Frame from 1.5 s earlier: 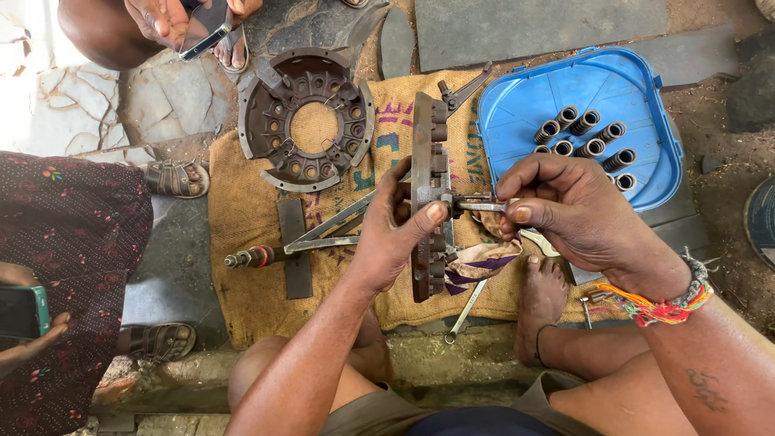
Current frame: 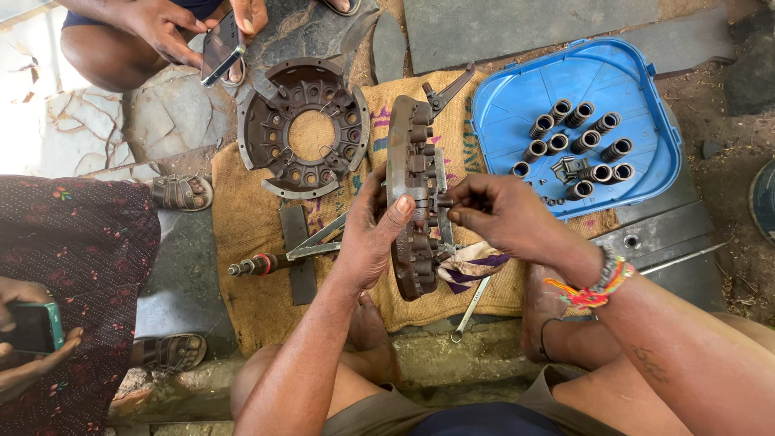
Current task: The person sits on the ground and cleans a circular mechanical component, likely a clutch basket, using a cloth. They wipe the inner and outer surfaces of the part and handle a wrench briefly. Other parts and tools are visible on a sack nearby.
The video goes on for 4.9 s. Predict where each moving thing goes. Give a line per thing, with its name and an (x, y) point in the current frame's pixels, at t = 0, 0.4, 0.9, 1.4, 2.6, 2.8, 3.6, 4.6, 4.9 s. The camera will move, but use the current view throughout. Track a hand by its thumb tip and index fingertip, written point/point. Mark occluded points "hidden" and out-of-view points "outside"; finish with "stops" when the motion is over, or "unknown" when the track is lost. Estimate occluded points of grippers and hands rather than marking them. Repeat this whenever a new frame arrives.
ring-shaped metal clutch pressure plate with levers: (414, 197) (400, 196) (393, 194) (398, 196) (398, 197) (396, 200) (409, 203) stops
purple and beige striped cloth: (472, 264) (472, 264) (472, 264) (472, 264) (472, 264) (472, 264) (472, 264) (488, 252) (495, 249)
left hand: (409, 200)/(395, 161) (376, 191)/(381, 171) (369, 192)/(374, 171) (369, 194)/(383, 175) (377, 193)/(387, 170) (376, 191)/(384, 168) (390, 195)/(396, 181) (390, 195)/(401, 179) (394, 184)/(407, 171)
right hand: (451, 218)/(446, 206) (436, 218)/(434, 193) (435, 212)/(436, 194) (426, 203)/(425, 191) (433, 208)/(430, 191) (434, 209)/(436, 194) (464, 193)/(469, 177) (478, 285)/(485, 273) (516, 207)/(503, 211)

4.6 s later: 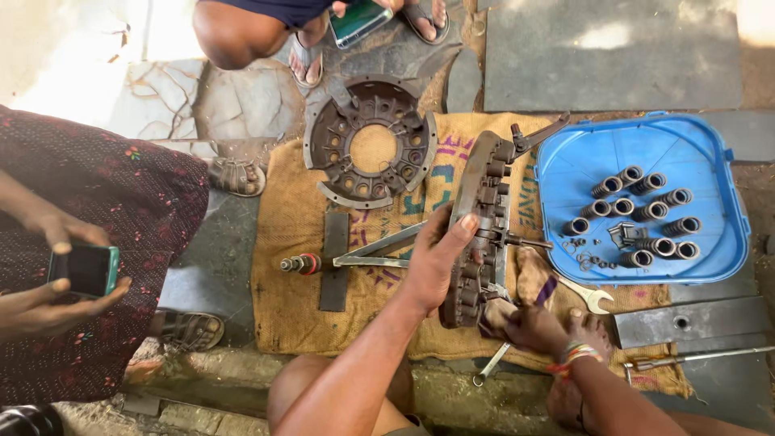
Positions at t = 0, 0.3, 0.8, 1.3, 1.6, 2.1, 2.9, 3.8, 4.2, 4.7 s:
purple and beige striped cloth: (521, 297) (550, 297) (512, 254) (544, 272) (525, 272) (566, 282) (571, 261) (509, 274) (520, 274) (516, 277)
left hand: (471, 223)/(476, 209) (477, 213)/(483, 202) (483, 216)/(487, 203) (497, 215)/(487, 199) (493, 210)/(486, 195) (472, 195)/(471, 179) (469, 208)/(480, 190) (497, 211)/(490, 186) (503, 211)/(491, 183) (502, 208)/(480, 182)
right hand: (508, 328)/(515, 317) (582, 259)/(565, 260) (511, 246)/(514, 232) (514, 233)/(507, 233) (514, 230)/(517, 217) (649, 255)/(621, 252) (600, 213)/(557, 205) (504, 242)/(492, 241) (521, 239)/(511, 228) (501, 231)/(493, 220)

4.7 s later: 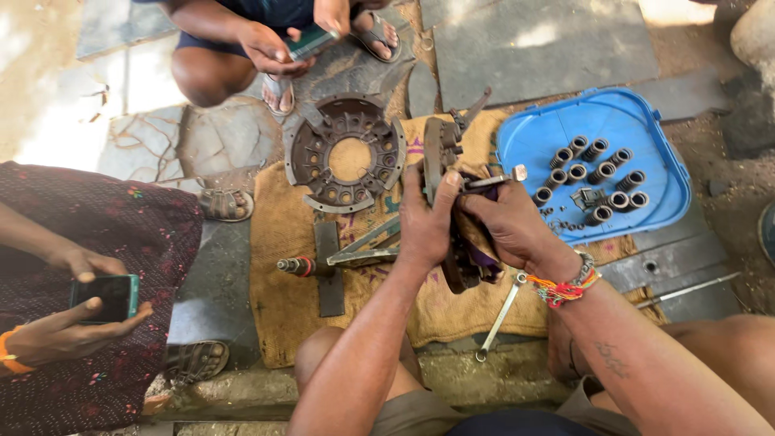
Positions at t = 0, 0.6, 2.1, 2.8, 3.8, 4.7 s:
purple and beige striped cloth: (476, 236) (476, 232) (489, 213) (504, 198) (480, 195) (476, 210)
right hand: (458, 200)/(451, 193) (465, 201)/(452, 194) (485, 203)/(482, 187) (487, 193)/(498, 191) (477, 207)/(472, 194) (462, 196)/(454, 197)

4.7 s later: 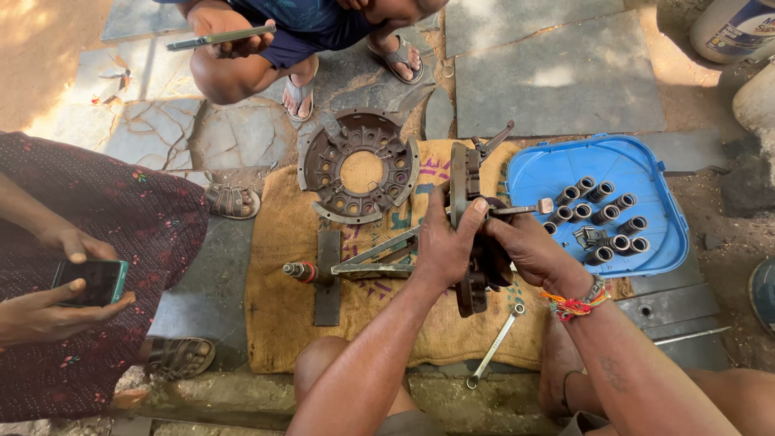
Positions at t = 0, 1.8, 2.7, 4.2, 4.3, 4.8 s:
ring-shaped metal clutch pressure plate with levers: (469, 229) (460, 224) (478, 226) (476, 241) stops
purple and beige striped cloth: (492, 236) (551, 265) (595, 283) (504, 348) (518, 360) (501, 334)
left hand: (482, 203)/(460, 188) (483, 212)/(439, 186) (489, 212)/(462, 191) (488, 221)/(466, 198) (489, 222)/(465, 199) (497, 224)/(463, 200)
right hand: (480, 222)/(471, 221) (585, 263)/(571, 248) (536, 299)/(526, 288) (520, 347)/(522, 350) (518, 336)/(518, 340) (506, 339)/(495, 328)

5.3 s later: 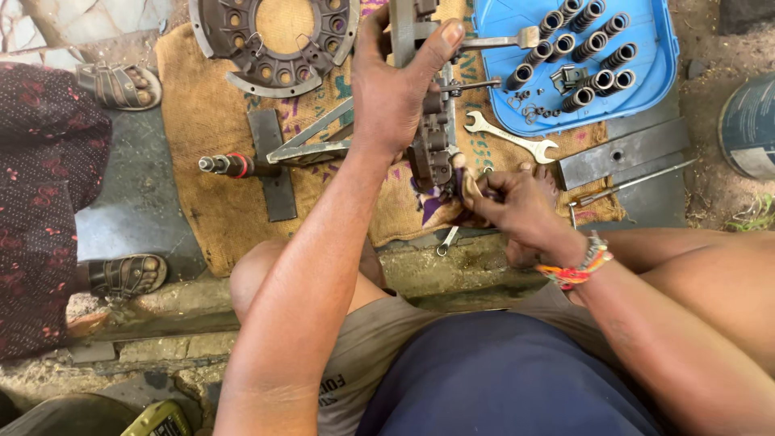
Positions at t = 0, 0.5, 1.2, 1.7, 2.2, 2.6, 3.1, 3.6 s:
ring-shaped metal clutch pressure plate with levers: (426, 80) (425, 66) (452, 32) (438, 31) (433, 35) (434, 41) (439, 24) (439, 24)
purple and beige striped cloth: (458, 194) (541, 204) (550, 72) stops
left hand: (454, 37)/(409, 10) (455, 36)/(409, 12) (494, 19)/outside (454, 11)/outside (433, 6)/outside (411, 1)/(394, 4) (383, 25)/(358, 4) (270, 63)/(330, 39)
right hand: (470, 201)/(475, 203) (545, 181)/(549, 176) (479, 83)/(475, 48) (462, 52)/(460, 32) (465, 62)/(459, 24) (499, 56)/(494, 14) (539, 147)/(543, 131) (518, 130)/(521, 100)

